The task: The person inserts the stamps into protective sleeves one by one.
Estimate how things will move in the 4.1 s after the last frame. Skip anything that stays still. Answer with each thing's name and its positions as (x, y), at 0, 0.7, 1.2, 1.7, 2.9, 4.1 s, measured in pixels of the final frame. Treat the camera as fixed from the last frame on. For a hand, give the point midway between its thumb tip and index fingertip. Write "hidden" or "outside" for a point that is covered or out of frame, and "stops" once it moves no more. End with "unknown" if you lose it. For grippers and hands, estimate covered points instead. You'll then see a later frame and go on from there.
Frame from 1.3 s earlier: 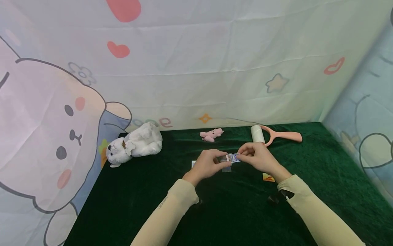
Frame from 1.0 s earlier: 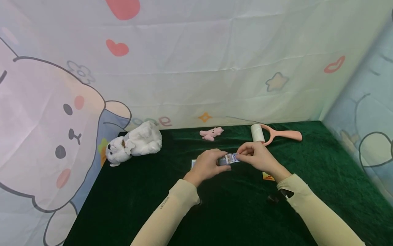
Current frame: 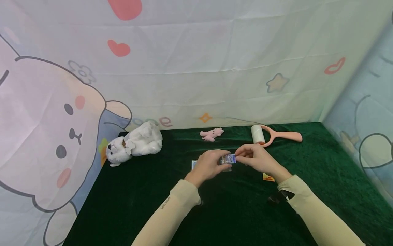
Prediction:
blue and purple stamp: (230, 159) (231, 160) (234, 162) (237, 161) (241, 164) (241, 165)
clear protective sleeve: (228, 159) (230, 160) (233, 163) (237, 161) (241, 165) (241, 166)
left hand: (228, 157) (231, 157) (229, 157) (231, 156) (232, 160) (243, 153)
right hand: (232, 155) (232, 153) (233, 153) (238, 150) (242, 150) (264, 166)

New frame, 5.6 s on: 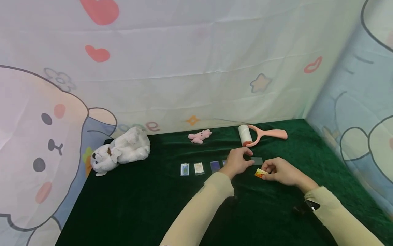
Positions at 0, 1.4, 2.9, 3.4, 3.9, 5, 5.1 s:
yellow and orange stamp: (262, 174) (257, 160) (234, 156) stops
clear protective sleeve: (256, 161) (234, 153) (224, 157) stops
left hand: (249, 156) (237, 152) (220, 155) stops
right hand: (257, 171) (253, 159) (232, 154) stops

